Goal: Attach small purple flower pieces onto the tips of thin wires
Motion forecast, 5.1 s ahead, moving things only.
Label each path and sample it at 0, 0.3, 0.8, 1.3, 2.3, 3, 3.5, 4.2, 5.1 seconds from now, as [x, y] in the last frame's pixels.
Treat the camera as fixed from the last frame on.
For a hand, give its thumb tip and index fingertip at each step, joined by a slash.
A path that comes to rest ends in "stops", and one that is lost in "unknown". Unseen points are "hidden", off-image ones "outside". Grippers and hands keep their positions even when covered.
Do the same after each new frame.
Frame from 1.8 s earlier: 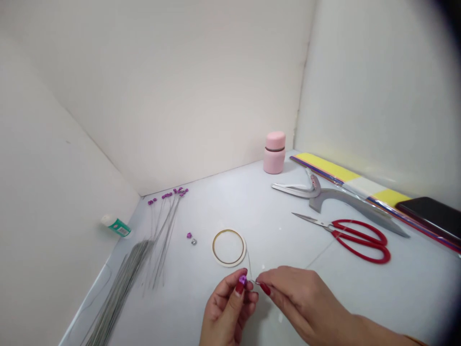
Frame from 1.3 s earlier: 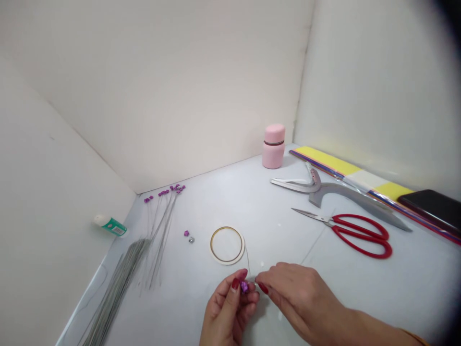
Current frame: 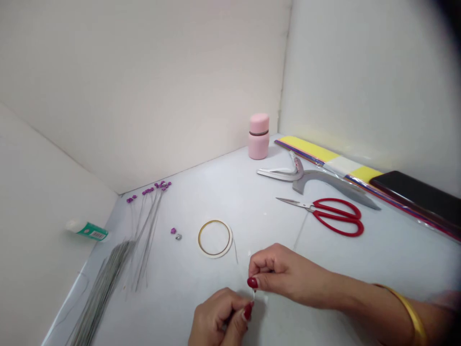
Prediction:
thin gray wire: [295, 244] [294, 246] [294, 247] [295, 235] [306, 239] [287, 245] [274, 248] hidden [308, 264]
left hand: [248, 303]/[252, 320] [241, 296]/[248, 311] [234, 288]/[234, 309] [228, 292]/[227, 311] unknown
right hand: [251, 282]/[258, 292] [249, 280]/[257, 294] [260, 280]/[252, 295] [265, 268]/[260, 282] [267, 270]/[259, 279] [281, 205]/[268, 206] [281, 203]/[276, 203] [304, 185]/[300, 187] [246, 271]/[258, 288]

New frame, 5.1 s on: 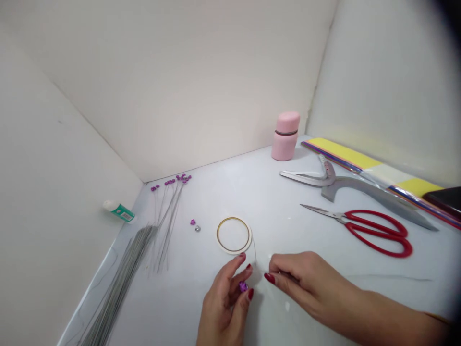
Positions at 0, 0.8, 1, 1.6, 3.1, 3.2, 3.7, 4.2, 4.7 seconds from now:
purple flower piece: [243, 286] [253, 283] [251, 282] [242, 271] [255, 284] [254, 283] [255, 284] [258, 292] [264, 304]
thin gray wire: [344, 276] hidden hidden [338, 262] [352, 280] [353, 280] [354, 278] [350, 272] [339, 276]
left hand: [247, 287]/[241, 258] [247, 287]/[237, 267] [250, 285]/[230, 260] [249, 274]/[241, 265] [258, 286]/[256, 278] [257, 286]/[256, 278] [259, 287]/[258, 280] [262, 295]/[260, 293] [267, 306]/[272, 311]
right hand: [269, 272]/[281, 291] [252, 280]/[257, 294] [252, 275]/[260, 299] [278, 261]/[277, 273] [276, 287]/[272, 298] [276, 288]/[271, 298] [279, 288]/[272, 296] [284, 296]/[277, 305] [293, 312]/[285, 321]

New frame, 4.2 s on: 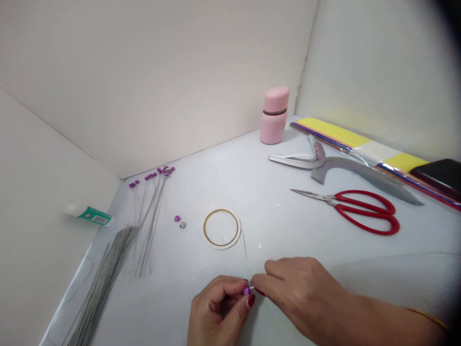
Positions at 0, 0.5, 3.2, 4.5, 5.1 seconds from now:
purple flower piece: [247, 290] [254, 302] hidden [240, 298] [218, 287]
thin gray wire: [342, 259] [330, 263] [335, 263] [333, 285] [344, 302]
left hand: [251, 294]/[249, 291] [257, 304]/[262, 310] unknown
right hand: [275, 290]/[267, 299] [284, 304]/[276, 315] [275, 300]/[269, 311] [261, 290]/[261, 308] [256, 288]/[249, 297]

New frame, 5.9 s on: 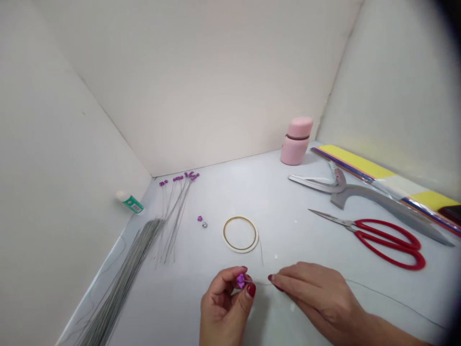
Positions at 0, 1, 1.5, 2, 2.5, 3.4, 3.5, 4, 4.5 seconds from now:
purple flower piece: [241, 281] [238, 276] [222, 275] [225, 265] [226, 267] [231, 263] stops
thin gray wire: [349, 282] [342, 266] [354, 308] [256, 291] [255, 288] [264, 284] stops
left hand: [256, 284]/[246, 271] [239, 270]/[240, 270] [254, 277]/[249, 275] [251, 274]/[247, 275] [251, 271]/[247, 272] [231, 265]/[231, 257] [231, 265]/[231, 256] [231, 264]/[228, 252] [232, 263]/[232, 255]
right hand: [290, 284]/[272, 284] [289, 275]/[275, 274] [277, 291]/[264, 301] [271, 298]/[265, 316] [270, 296]/[265, 312] [274, 291]/[265, 299] [274, 292]/[266, 300] [275, 289]/[266, 298] [274, 295]/[266, 305]

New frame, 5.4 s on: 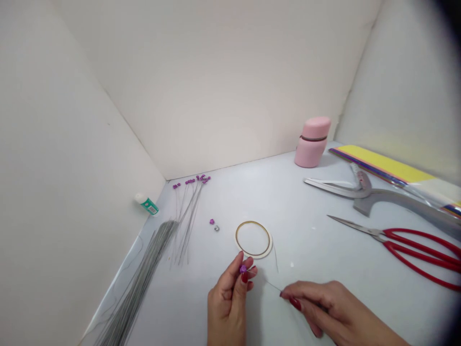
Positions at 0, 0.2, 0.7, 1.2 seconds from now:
thin gray wire: [279, 289] [279, 285] [282, 278] [281, 281]
left hand: [245, 272]/[241, 254] [247, 275]/[236, 251] [240, 263]/[249, 263] [248, 270]/[246, 271]
right hand: [292, 297]/[285, 314] [297, 297]/[285, 308] [304, 288]/[280, 284] [301, 289]/[278, 286]

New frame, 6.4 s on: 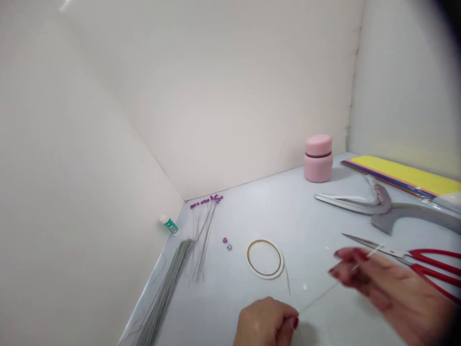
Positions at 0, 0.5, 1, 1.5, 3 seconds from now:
purple flower piece: [225, 240] [225, 241] [252, 270] [290, 334] outside
thin gray wire: hidden hidden hidden [432, 345] outside

